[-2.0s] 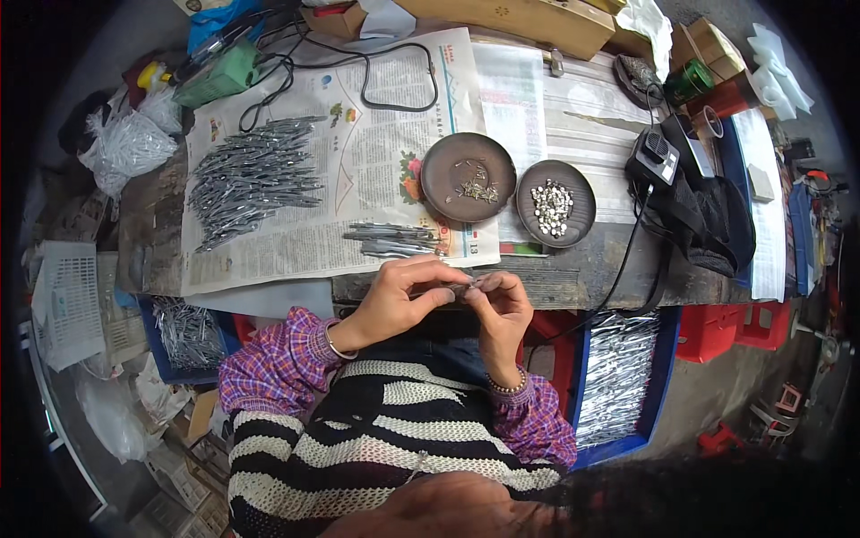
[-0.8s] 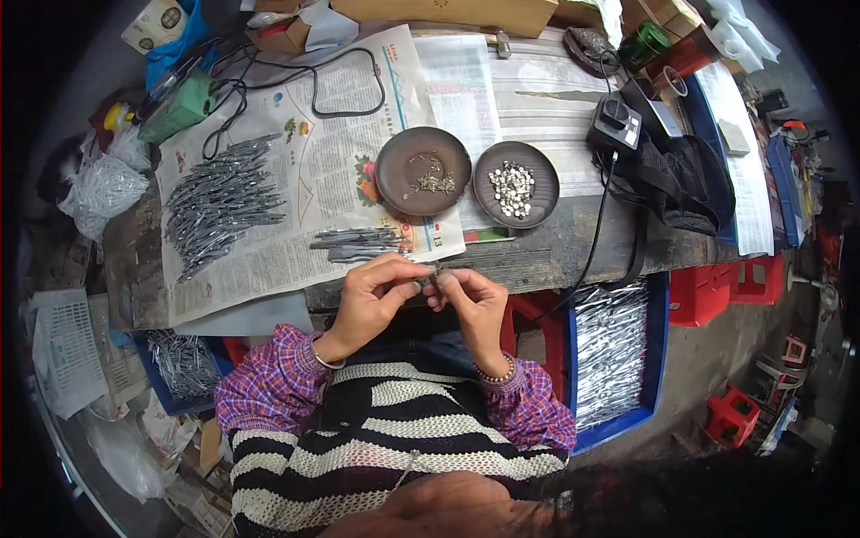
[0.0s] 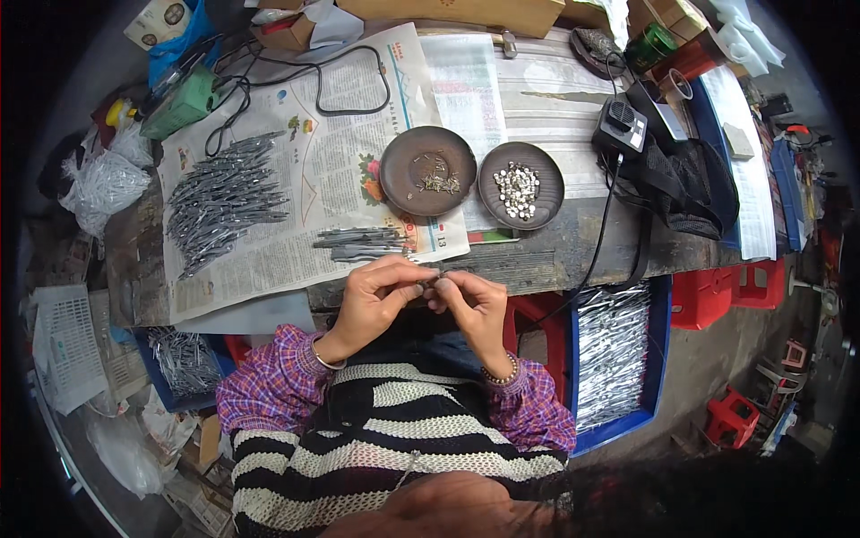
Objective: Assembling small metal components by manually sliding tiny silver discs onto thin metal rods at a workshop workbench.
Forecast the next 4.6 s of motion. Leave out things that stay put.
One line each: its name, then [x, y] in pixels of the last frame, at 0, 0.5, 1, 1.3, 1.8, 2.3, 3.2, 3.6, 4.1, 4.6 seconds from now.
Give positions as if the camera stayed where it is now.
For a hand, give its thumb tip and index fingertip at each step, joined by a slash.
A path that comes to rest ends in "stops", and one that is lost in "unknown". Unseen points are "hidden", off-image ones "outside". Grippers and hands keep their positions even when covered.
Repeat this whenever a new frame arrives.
thin metal rod: [422, 281] [422, 280] [424, 281] [424, 281] [393, 290] [299, 309] [375, 247] hidden hidden hidden
left hand: [418, 289]/[431, 275] [415, 290]/[426, 277] [417, 290]/[428, 277] [419, 289]/[430, 276] [393, 292]/[400, 281] [301, 308]/[296, 310] [367, 253]/[369, 239] [306, 242]/[308, 227] [267, 223]/[269, 212] [259, 224]/[263, 217]
right hand: [439, 283]/[432, 282] [439, 280]/[448, 266] [444, 277]/[448, 268] [442, 282]/[449, 279] [452, 278]/[446, 287] [450, 275]/[445, 284] [437, 278]/[433, 281] [437, 280]/[438, 281] stops

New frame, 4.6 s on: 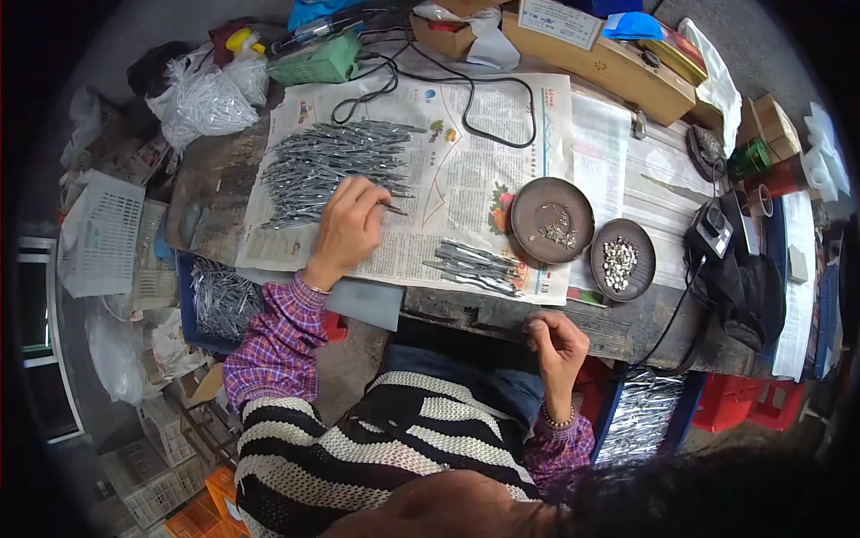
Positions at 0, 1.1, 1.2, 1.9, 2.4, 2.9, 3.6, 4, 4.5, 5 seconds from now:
thin metal rod: [390, 207] [525, 323] [525, 323] [526, 325] hidden hidden hidden hidden [533, 288] [521, 303]
tiny metal screw: hidden hidden hidden [541, 231] hidden hidden hidden hidden hidden [509, 287]
left hand: [377, 206]/[383, 202] [508, 242]/[529, 233] [505, 240]/[523, 232] [526, 231]/[537, 225] [540, 237]/[541, 232] [536, 260]/[535, 251] [534, 268]/[529, 264] [532, 287]/[535, 283] [492, 286]/[493, 275] [501, 296]/[502, 281]
right hand: [537, 320]/[532, 322] [522, 332]/[513, 316] [523, 332]/[513, 315] [524, 333]/[515, 317] [583, 400]/[568, 401] [539, 357]/[521, 354] [534, 352]/[514, 327] [541, 357]/[527, 319] [532, 298]/[516, 280] [521, 313]/[515, 290]

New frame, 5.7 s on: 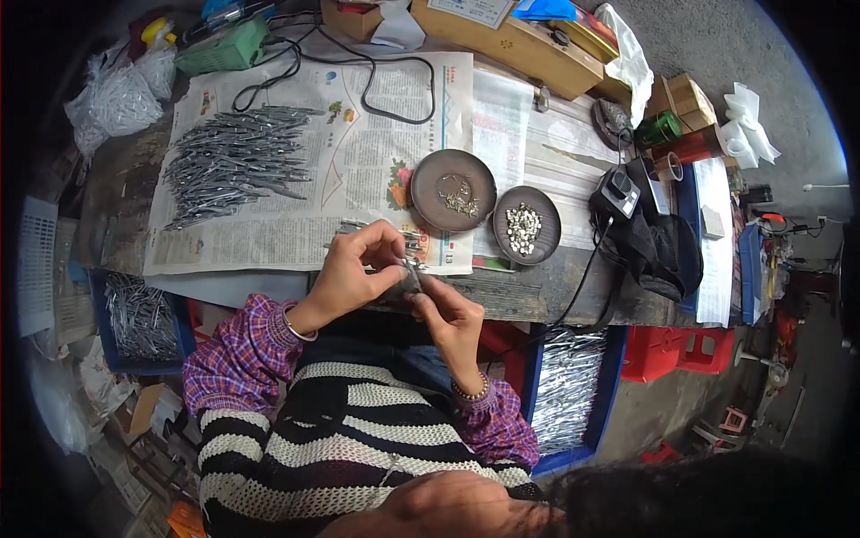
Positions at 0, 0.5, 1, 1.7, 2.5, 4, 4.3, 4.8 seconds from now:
thin metal rod: [415, 280] [414, 287] [410, 295] [388, 309] [391, 311] [395, 304] [396, 299] [406, 305]
tiny silver disc: hidden hidden hidden hidden hidden [510, 255] [493, 272] [461, 305]
left hand: [400, 271]/[397, 254] [403, 275]/[400, 254] [403, 276]/[408, 269] [394, 316]/[404, 300] [391, 323]/[405, 307] [396, 310]/[408, 299] [400, 311]/[411, 296] [405, 312]/[419, 297]
right hand: [419, 297]/[420, 275] [418, 302]/[409, 286] [414, 310]/[405, 288] [426, 307]/[442, 267] [429, 307]/[429, 288] [513, 268]/[519, 254] [491, 286]/[497, 281] [470, 303]/[462, 299]

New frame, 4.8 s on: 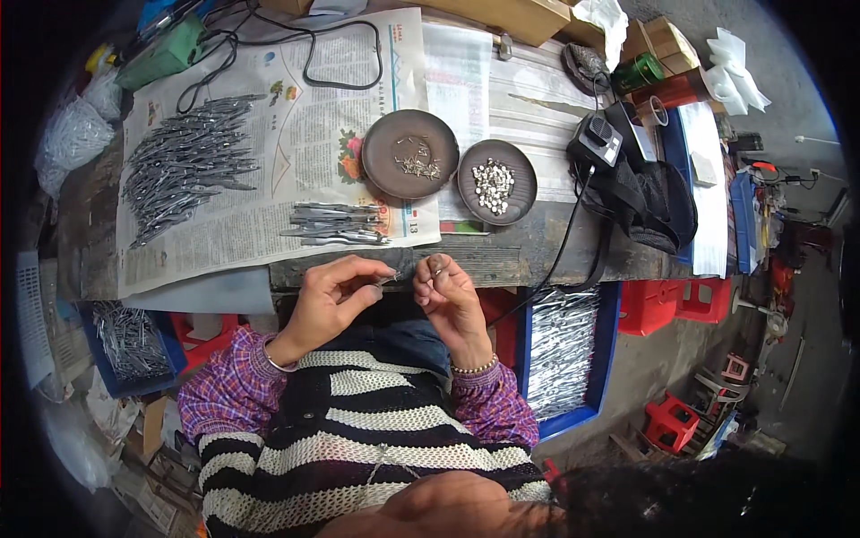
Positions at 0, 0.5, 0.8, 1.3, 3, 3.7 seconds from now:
thin metal rod: [374, 284] [380, 283] [383, 285] [385, 287] [392, 289] [393, 287]
tiny silver disc: [433, 277] [418, 283] [404, 281] [405, 281] hidden hidden
left hand: [374, 292]/[386, 274] [378, 293]/[389, 275] [381, 294]/[393, 275] [384, 295]/[397, 279] [389, 296]/[405, 283] [386, 291]/[404, 281]
right hand: [442, 274]/[434, 270] [419, 286]/[422, 277] [405, 290]/[417, 278] [404, 290]/[417, 276] [413, 288]/[410, 286] [416, 284]/[409, 278]

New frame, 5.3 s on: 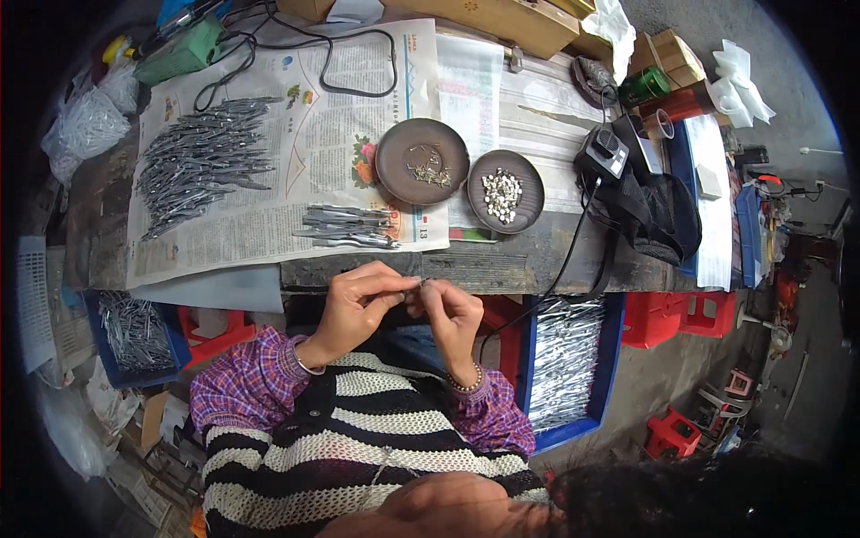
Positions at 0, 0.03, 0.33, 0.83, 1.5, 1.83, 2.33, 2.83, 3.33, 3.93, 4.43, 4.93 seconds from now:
thin metal rod: [404, 289] [404, 289] [406, 295] [410, 304] [408, 305] [406, 303] [406, 298] [404, 297] [399, 299] [235, 292] [243, 282] [375, 289]
left hand: [397, 293]/[414, 282] [397, 293]/[415, 282] [399, 301]/[414, 289] [402, 311]/[419, 299] [402, 315]/[417, 303] [400, 311]/[417, 299] [402, 306]/[416, 295] [401, 305]/[415, 293] [391, 306]/[408, 294] [246, 283]/[244, 279] [256, 277]/[256, 274] [368, 297]/[379, 278]
right hand: [425, 287]/[414, 289] [423, 287]/[414, 289] [442, 290]/[456, 266] [436, 304]/[467, 268] [437, 298]/[448, 295] [443, 296]/[463, 276] [432, 292]/[448, 267] [446, 296]/[454, 281] [453, 297]/[462, 285] [442, 280]/[438, 278] [427, 283]/[427, 272] [389, 293]/[395, 284]

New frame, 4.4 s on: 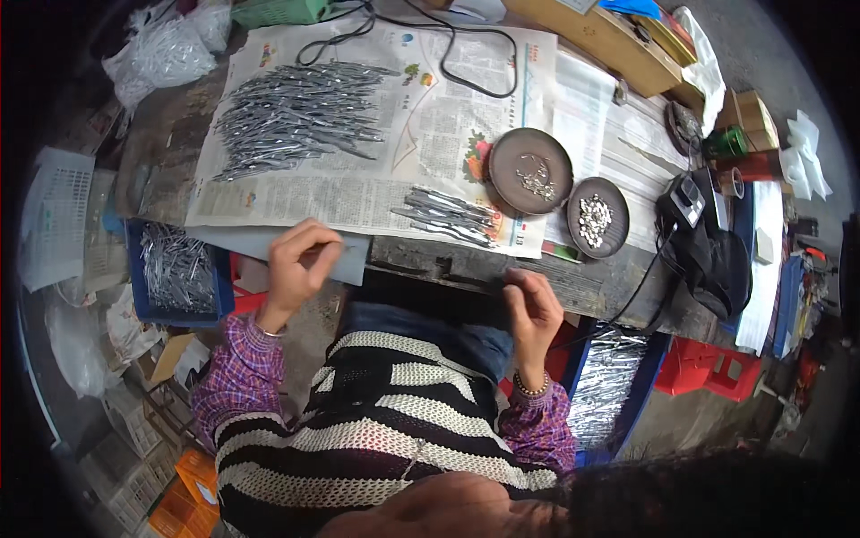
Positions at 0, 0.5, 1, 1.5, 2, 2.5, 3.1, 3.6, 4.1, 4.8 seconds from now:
thin metal rod: [322, 247] [460, 283] [467, 235] hidden hidden hidden hidden hidden hidden hidden
small bunch of assembled metal rods: [447, 217] [447, 217] [447, 217] [447, 217] [447, 217] [447, 217] [452, 206] [466, 163] [437, 191] [616, 281]
left hand: [337, 245]/[337, 242] [452, 290]/[466, 273] [454, 243]/[475, 227] [423, 212]/[454, 187] [424, 196]/[460, 175] [433, 213]/[471, 195] [440, 214]/[479, 191] [472, 178]/[479, 150] [464, 207]/[465, 159] [370, 154]/[376, 149]
right hand: [507, 287]/[510, 277] [472, 290]/[480, 282] [474, 288]/[468, 288] [448, 280]/[448, 272] [458, 277]/[460, 267] [532, 477]/[512, 458] [491, 487]/[474, 472] [456, 241]/[492, 184] [422, 226]/[446, 169] [594, 311]/[615, 276]

